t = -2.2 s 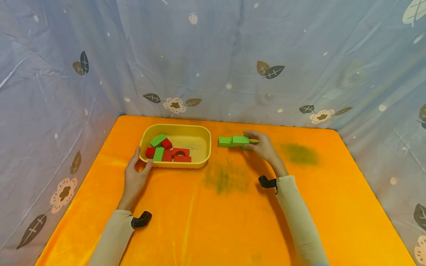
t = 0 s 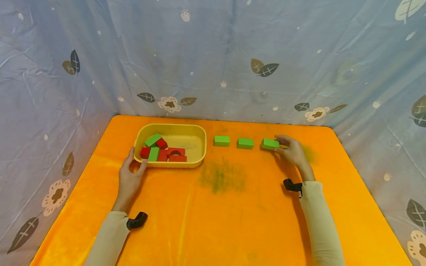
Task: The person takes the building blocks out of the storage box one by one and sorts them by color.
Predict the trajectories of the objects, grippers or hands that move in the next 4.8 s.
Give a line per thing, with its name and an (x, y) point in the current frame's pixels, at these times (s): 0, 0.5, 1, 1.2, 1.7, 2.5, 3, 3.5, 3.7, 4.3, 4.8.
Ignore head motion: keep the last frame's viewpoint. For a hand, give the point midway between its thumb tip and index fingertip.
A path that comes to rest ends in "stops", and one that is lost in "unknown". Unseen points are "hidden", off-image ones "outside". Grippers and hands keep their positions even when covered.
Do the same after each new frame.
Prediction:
right hand: (277, 143) (275, 145) (274, 141) (271, 139) (254, 135) (226, 130) (203, 131) (186, 135) (179, 138) (154, 148) (150, 151)

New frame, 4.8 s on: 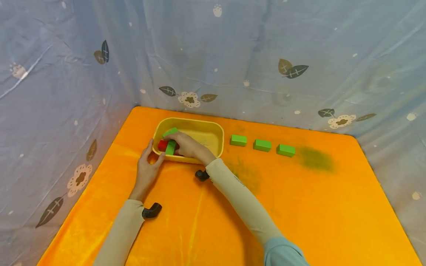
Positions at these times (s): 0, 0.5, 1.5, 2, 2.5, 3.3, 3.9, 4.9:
green rectangular block: (170, 148) (174, 148) (186, 146) (201, 141) (216, 137) (233, 137) (248, 140) (284, 147)
right hand: (169, 145) (175, 144) (188, 141) (204, 136) (220, 133) (234, 133) (251, 136) (288, 144)

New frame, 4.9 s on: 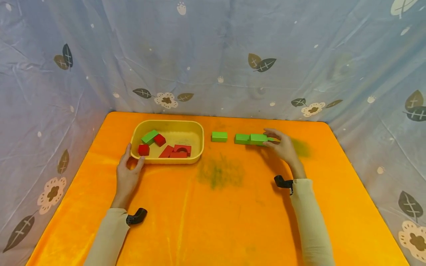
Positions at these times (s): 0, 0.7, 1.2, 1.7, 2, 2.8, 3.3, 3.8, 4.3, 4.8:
green rectangular block: (258, 139) (276, 142) (286, 142) (287, 145) stops
right hand: (265, 136) (284, 140) (293, 141) (294, 144) (294, 143) (276, 134) (260, 129) (241, 125) (220, 122) (207, 122)

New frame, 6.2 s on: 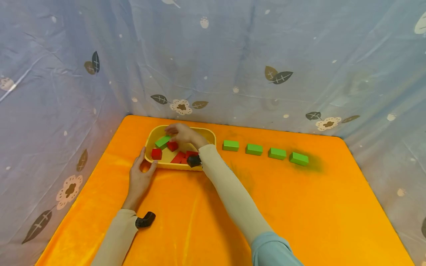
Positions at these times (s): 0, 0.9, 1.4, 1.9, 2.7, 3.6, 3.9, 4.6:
green rectangular block: (163, 142) (161, 142) (164, 143) (171, 138) (198, 136) (232, 137) (242, 139) (266, 145)
right hand: (166, 136) (164, 142) (166, 140) (172, 136) (201, 133) (234, 134) (245, 137) (270, 144)

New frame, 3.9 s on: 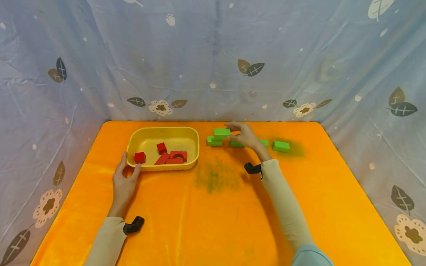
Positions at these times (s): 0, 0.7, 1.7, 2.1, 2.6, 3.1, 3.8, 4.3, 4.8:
green rectangular block: (222, 134) (246, 138) (276, 140) (290, 143) (302, 148) (301, 150) stops
right hand: (226, 132) (251, 136) (283, 139) (298, 142) (310, 147) (309, 150) (290, 139) (263, 135) (232, 135)

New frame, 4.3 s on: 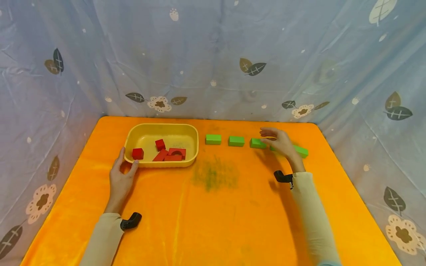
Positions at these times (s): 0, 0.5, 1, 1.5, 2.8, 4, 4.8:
red arch block: (177, 151) (177, 151) (177, 151) (177, 152) (196, 143) (213, 149) (213, 153)
right hand: (262, 134) (231, 134) (190, 141) (178, 152) (200, 140) (217, 148) (218, 152)

